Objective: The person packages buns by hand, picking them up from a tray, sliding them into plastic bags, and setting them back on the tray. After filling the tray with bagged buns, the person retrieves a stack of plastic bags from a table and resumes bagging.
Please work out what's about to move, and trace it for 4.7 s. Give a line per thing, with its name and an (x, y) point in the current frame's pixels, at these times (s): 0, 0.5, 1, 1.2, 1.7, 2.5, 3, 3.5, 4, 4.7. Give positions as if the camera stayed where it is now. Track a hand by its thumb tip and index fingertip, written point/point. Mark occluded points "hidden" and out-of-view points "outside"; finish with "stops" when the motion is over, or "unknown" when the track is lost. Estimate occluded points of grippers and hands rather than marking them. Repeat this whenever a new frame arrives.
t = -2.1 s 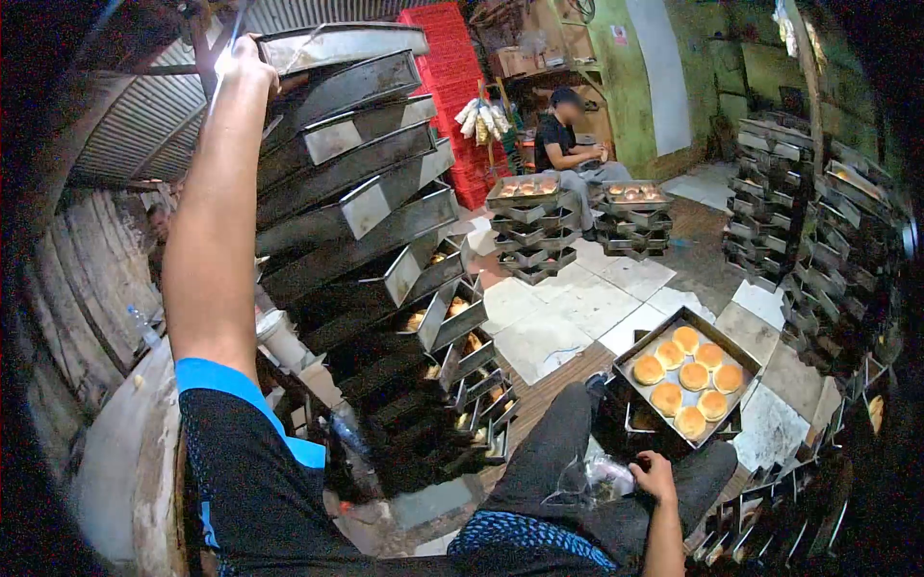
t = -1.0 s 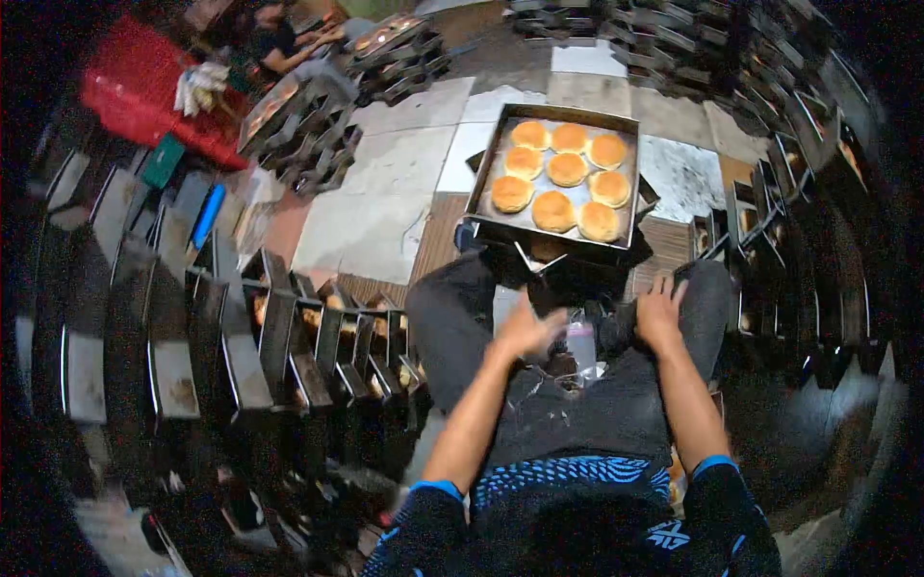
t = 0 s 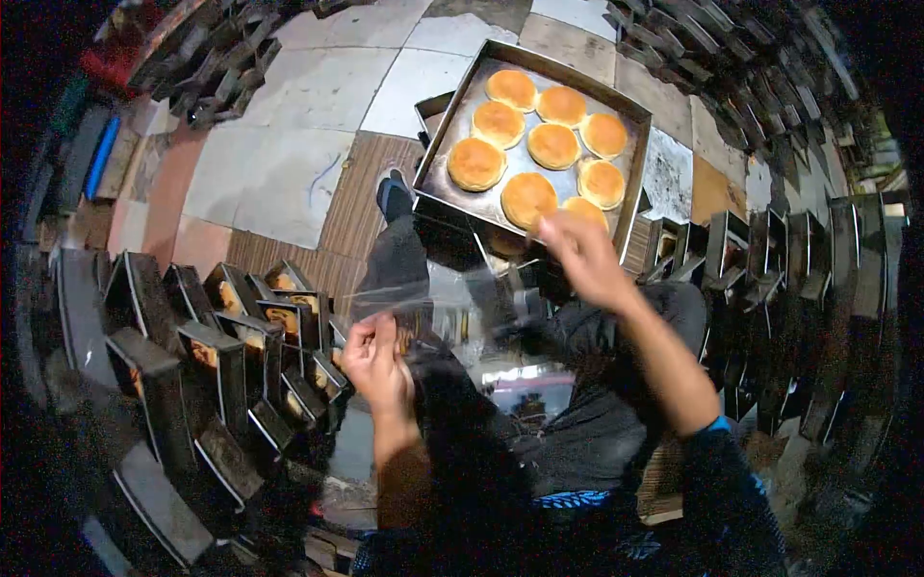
round golden bun: (528, 199) (534, 208) (549, 229) (511, 350) (475, 542) (391, 371) (477, 455) (432, 381) (443, 411) (541, 196)
clear printed plastic bag: (440, 300) (486, 352) (445, 271) (445, 319) (400, 440) (391, 354) (471, 429) (435, 374) (443, 409) (541, 196)
left hand: (380, 318)/(381, 318) (361, 331)/(377, 329) (374, 301)/(384, 299) (405, 347)/(390, 325) outside (333, 431)/(389, 380) (426, 507)/(421, 484) (388, 425)/(388, 422) (415, 481)/(403, 469) (516, 376)/(510, 358)
right hand: (543, 232)/(543, 238) (510, 187)/(517, 185) (611, 227)/(590, 209) (555, 392)/(542, 346) (557, 570)/outside (560, 552)/(551, 534) (550, 485)/(545, 477) (449, 394)/(454, 392) (499, 406)/(508, 416) (574, 249)/(575, 250)

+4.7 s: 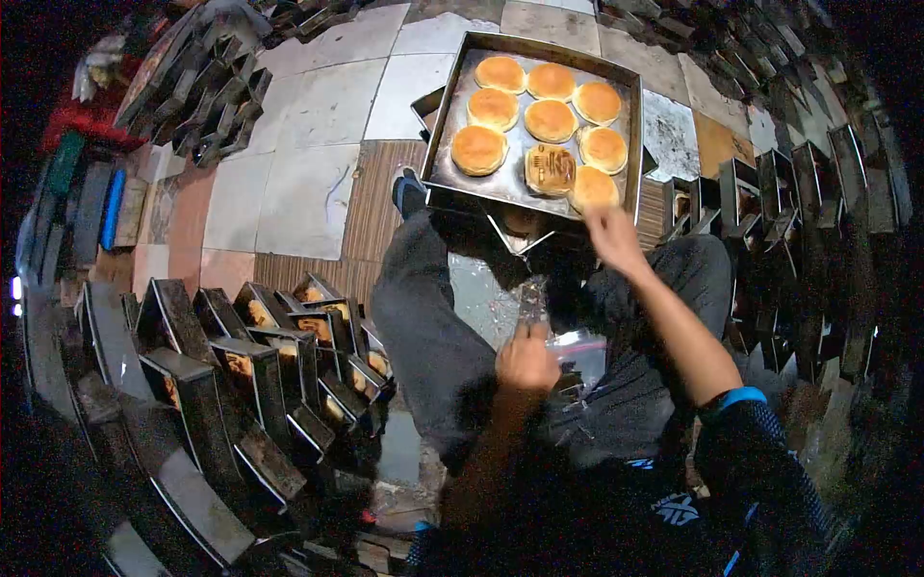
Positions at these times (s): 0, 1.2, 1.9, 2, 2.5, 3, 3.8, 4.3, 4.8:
round golden bun: (602, 150) (608, 152) (567, 282) (566, 325) (518, 440) (475, 365) (508, 435) (456, 359) (463, 412)
clear printed plastic bag: hidden (492, 324) (491, 297) (486, 312) (468, 401) (472, 377) (505, 426) (456, 353) (463, 412)
left hand: (546, 346)/(538, 329) (416, 305)/(421, 306) (453, 291)/(450, 284) (447, 317)/(447, 309) (398, 525)/(430, 377) (408, 445)/(455, 348) (448, 454)/(440, 438) (414, 374)/(408, 374) (448, 468)/(427, 458)
right hand: (583, 211)/(586, 214) (595, 114)/(609, 124) (613, 270)/(593, 253) (600, 358)/(593, 308) (567, 501)/(545, 508) (567, 501)/(559, 493) (575, 422)/(575, 408) (467, 339)/(475, 336) (530, 376)/(529, 377)

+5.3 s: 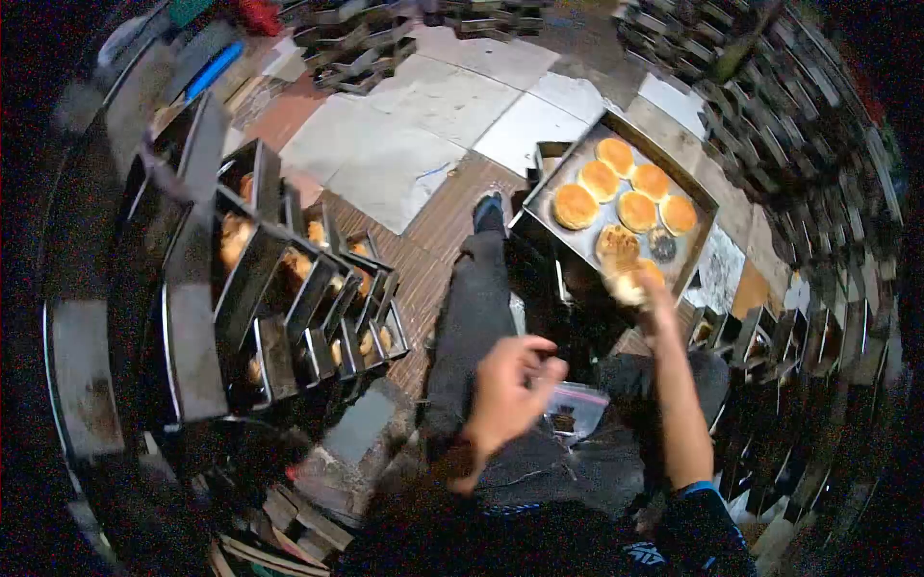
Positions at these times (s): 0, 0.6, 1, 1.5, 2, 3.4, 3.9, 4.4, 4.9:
round golden bun: (627, 286) (669, 246) stops
round golden bun: (650, 271) (650, 271) (650, 271) (650, 271) (650, 271) (647, 280) (664, 311) (615, 392) (585, 415)
clear printed plastic bag: (627, 286) (669, 246) stops
clear printed plastic bag: hidden hidden hidden hidden hidden (552, 315) (541, 323) (536, 344) (564, 369)
left hand: (556, 365)/(544, 343) (577, 396)/(564, 396) (585, 416)/(572, 380) unknown
right hand: (642, 278)/(634, 277) (592, 413)/(592, 404) (645, 389)/(646, 375) unknown

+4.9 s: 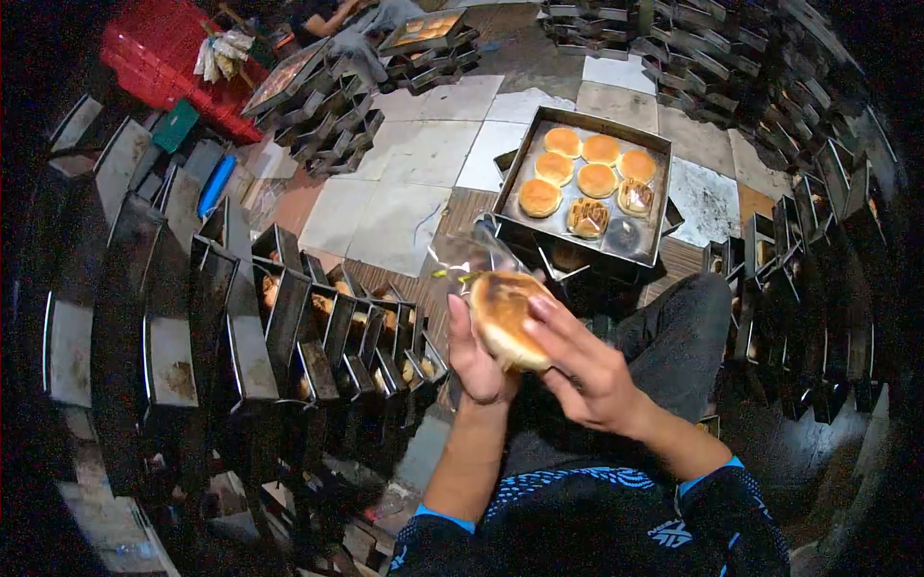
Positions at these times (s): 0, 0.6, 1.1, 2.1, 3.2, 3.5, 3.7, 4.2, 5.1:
metal baking tray of buns: (586, 185) (586, 185) (586, 185) (586, 185) (586, 185) (586, 185) (586, 185) (586, 185) (590, 204)
round golden bun: (511, 319) (472, 276) (469, 292) (487, 326) (594, 260) (633, 243) stops
clear printed plastic bag: (488, 291) (479, 283) (469, 296) (489, 328) (594, 260) (633, 243) stops
clear printed plastic bag: hidden hidden hidden hidden hidden hidden hidden (551, 284) (513, 316)
left hand: (430, 298)/(496, 261) (450, 295)/(484, 254) (430, 283)/(478, 254) (452, 328)/(447, 323) (528, 305)/(520, 296) (564, 348)/(564, 342) (572, 347)/(563, 346) (501, 279)/(503, 280) (459, 292)/(463, 298)
right hand: (552, 366)/(536, 321) (530, 362)/(510, 328) (591, 434)/(583, 422) (507, 300)/(510, 297) (605, 247)/(614, 249) (595, 322)/(594, 318) (583, 346)/(584, 341) (601, 269)/(605, 264) (625, 151)/(637, 158)

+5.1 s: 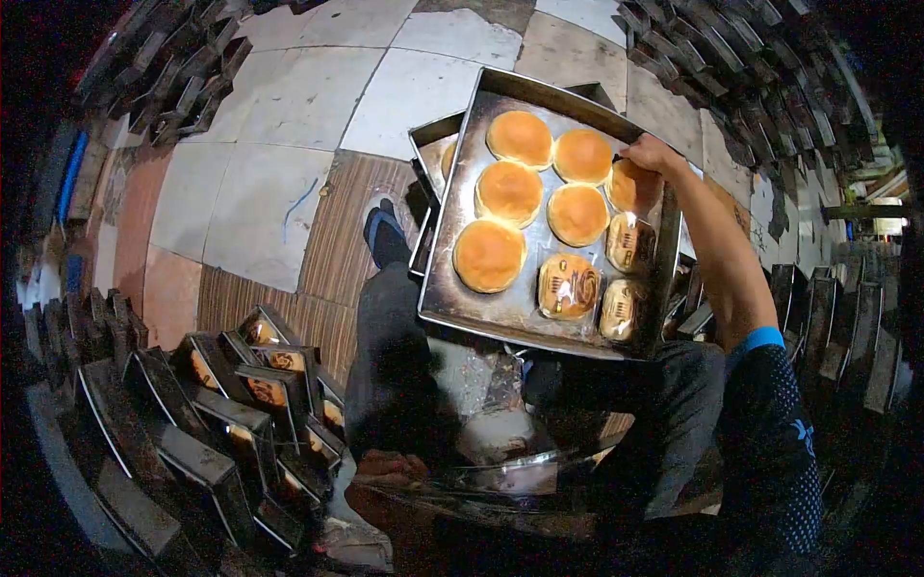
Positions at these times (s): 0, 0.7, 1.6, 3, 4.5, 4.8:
round golden bun: (632, 185) (577, 492) (497, 541) (442, 458) (647, 184) (647, 184)
stack of clear plastic bags: (508, 480) (508, 480) (508, 480) hidden (560, 494) (557, 488)
clear printed plastic bag: (484, 502) (489, 410) (467, 484) (441, 432) (647, 184) (647, 184)
left hand: (389, 463)/(395, 462) (483, 500)/(466, 474) outside (389, 548)/(389, 543) (568, 498)/(546, 494) (575, 512)/(558, 497)
right hand: (623, 147)/(633, 157) (622, 537)/(613, 501) outside (516, 502)/(520, 505) (589, 507)/(589, 494) (637, 504)/(641, 504)

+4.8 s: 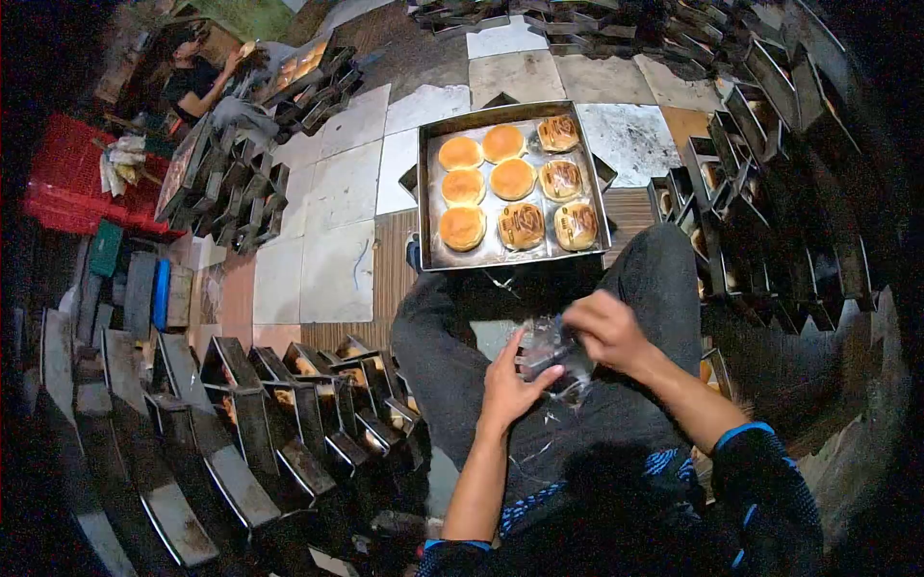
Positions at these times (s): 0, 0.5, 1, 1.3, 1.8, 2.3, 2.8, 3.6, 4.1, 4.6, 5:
round golden bun: (513, 179) (513, 179) (515, 181) (510, 186) (542, 350) (522, 362) (499, 355) (441, 355) (471, 375) (409, 370) (411, 349)
clear printed plastic bag: (549, 346) (442, 303) (441, 331) (435, 306) (458, 355) (445, 366) (462, 358) (430, 359) (468, 377) (405, 372) (404, 349)
left hand: (547, 361)/(532, 354) (392, 323)/(396, 329) (388, 338)/(395, 337) (392, 318)/(396, 315) (404, 360)/(404, 362) (387, 370)/(393, 365) (417, 363)/(416, 354) (399, 375)/(420, 331) (425, 380)/(453, 348) (386, 405)/(378, 402) (389, 360)/(387, 362)
right hand: (578, 323)/(571, 314) (509, 182)/(514, 192) (514, 159)/(518, 168) (535, 168)/(526, 169) (576, 345)/(547, 325) (566, 359)/(530, 337) (534, 356)/(506, 334) (489, 438)/(475, 427) (487, 391)/(480, 380) (456, 348)/(453, 342) (410, 320)/(418, 321)

